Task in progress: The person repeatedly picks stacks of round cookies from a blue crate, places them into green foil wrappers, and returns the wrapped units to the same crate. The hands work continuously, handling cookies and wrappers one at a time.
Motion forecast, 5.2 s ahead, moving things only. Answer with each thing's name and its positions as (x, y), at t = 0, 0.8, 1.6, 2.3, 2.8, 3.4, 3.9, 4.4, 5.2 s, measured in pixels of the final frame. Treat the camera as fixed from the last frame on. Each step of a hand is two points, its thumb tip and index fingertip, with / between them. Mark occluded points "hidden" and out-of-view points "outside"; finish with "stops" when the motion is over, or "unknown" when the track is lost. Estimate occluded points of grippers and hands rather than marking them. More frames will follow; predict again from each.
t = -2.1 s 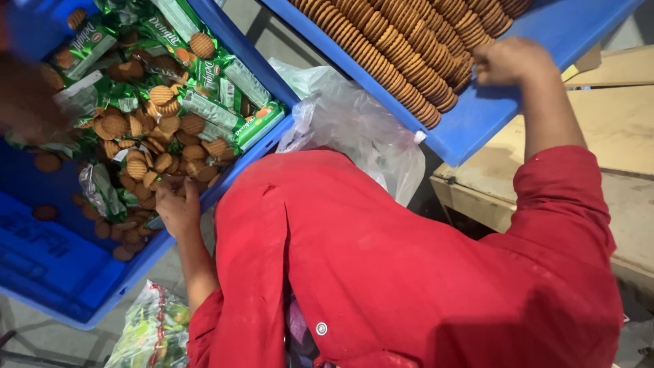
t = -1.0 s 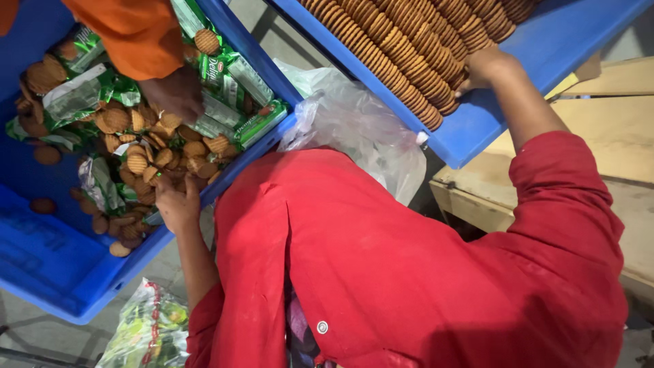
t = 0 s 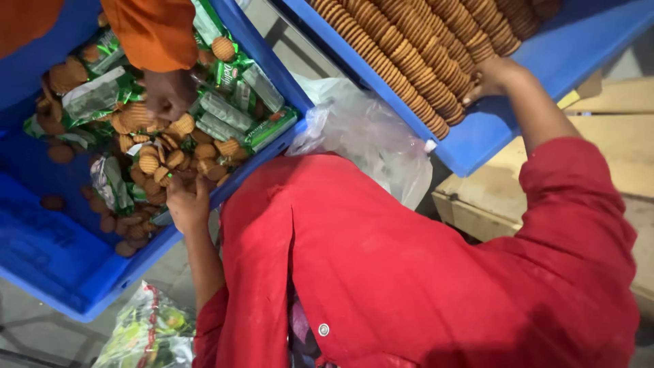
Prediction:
stack of round brown cookies: (186, 181) (204, 159) (192, 133) outside outside outside hidden hidden hidden
stack of round brown cookies: hidden hidden hidden hidden hidden hidden hidden (175, 192) (142, 190)
left hand: (199, 174)/(189, 174) (182, 145)/(193, 149) (146, 98)/(190, 105) (183, 175)/(175, 174) (183, 180)/(176, 179) (217, 184)/(207, 183) (204, 171)/(198, 175) (162, 184)/(162, 172) (164, 193)/(128, 178)
right hand: (468, 102)/(474, 76) (447, 50)/(460, 34) (193, 170)/(154, 131) outside outside outside (261, 142)/(251, 137) (178, 213)/(163, 190) (173, 196)/(175, 190)

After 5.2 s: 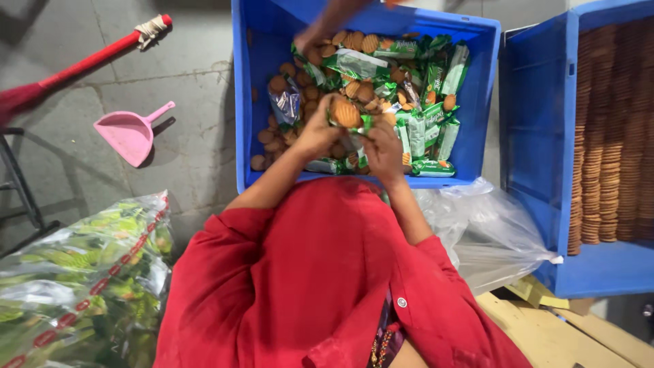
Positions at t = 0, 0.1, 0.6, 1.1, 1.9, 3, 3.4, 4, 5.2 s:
stack of round brown cookies: (346, 113) (325, 100) (320, 100) (368, 117) (361, 129) (416, 126) (645, 78) (605, 65) (624, 64)
torn green foil cookie wrapper: (353, 125) (332, 120) (334, 112) (374, 103) (358, 108) (343, 140) hidden hidden hidden
left hand: (346, 128)/(340, 99) (327, 114)/(317, 87) (314, 107)/(300, 82) (355, 115)/(357, 98) (347, 99)/(359, 95) (340, 95)/(349, 94) (327, 123)/(321, 121) (341, 142)/(337, 141) (345, 136)/(340, 134)
right hand: (369, 135)/(373, 133) (397, 130)/(399, 129) (428, 151)/(431, 152) (382, 118)/(388, 103) (358, 152)/(377, 95) (401, 149)/(421, 96) (605, 93)/outside (603, 88)/(608, 47) (617, 93)/(631, 64)

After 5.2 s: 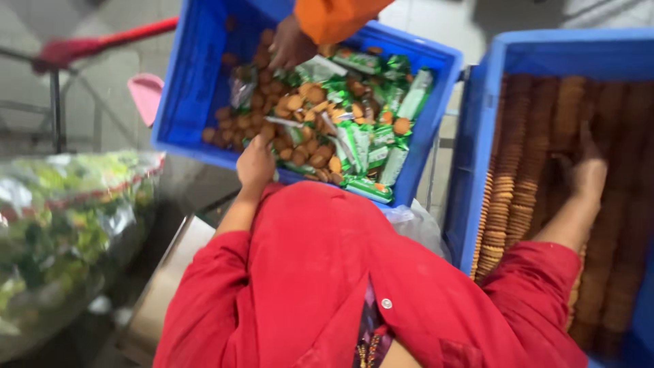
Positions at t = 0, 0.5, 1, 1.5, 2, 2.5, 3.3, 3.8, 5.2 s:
bunch of empty green foil wrappers: hidden hidden hidden (294, 146) (301, 181) (337, 203) (341, 177) (380, 222) (394, 226)
left hand: (270, 147)/(264, 144) (270, 153)/(261, 145) (223, 140)/(227, 124) (262, 163)/(262, 145) (276, 160)/(274, 138) (276, 153)/(272, 145) (316, 192)/(331, 168) (360, 143)/(370, 138) (318, 175)/(327, 171)
right hand: (557, 154)/(574, 126) (478, 119)/(476, 105) (284, 116)/(292, 88) (273, 168)/(293, 151) (306, 184)/(314, 170) (342, 207)/(360, 204) (325, 179)/(330, 177) (363, 219)/(369, 221) (379, 223)/(386, 221)

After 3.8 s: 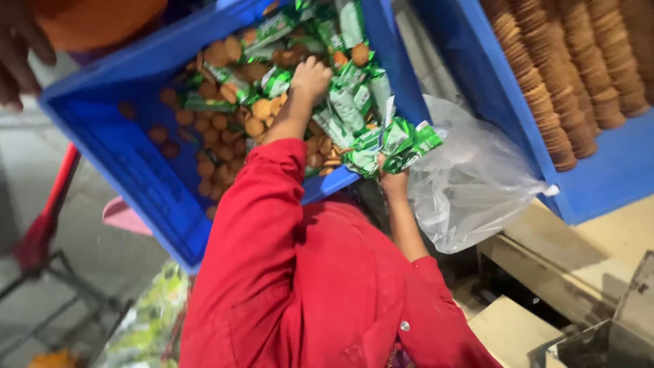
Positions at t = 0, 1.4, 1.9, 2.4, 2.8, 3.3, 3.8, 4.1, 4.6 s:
bunch of empty green foil wrappers: (396, 145) (410, 141) (411, 140) (403, 135) (314, 133) (327, 133) (342, 145) (384, 167) (370, 159)
narrow green wrapper strip: hidden (332, 156) (288, 175) (241, 146) hidden hidden hidden hidden hidden
left hand: (324, 84)/(329, 70) (310, 148)/(313, 138) (270, 174)/(267, 161) (227, 156)/(219, 149) (292, 157)/(286, 135) (313, 174)/(309, 136) (187, 120)/(179, 104) (190, 108)/(180, 100) (288, 129)/(282, 117)
right hand: (379, 155)/(386, 151) (394, 150)/(400, 141) (396, 145)/(403, 139) (390, 146)/(395, 143) (299, 166)/(310, 146) (321, 134)/(315, 125) (345, 146)/(333, 140) (369, 178)/(374, 161) (351, 174)/(355, 161)

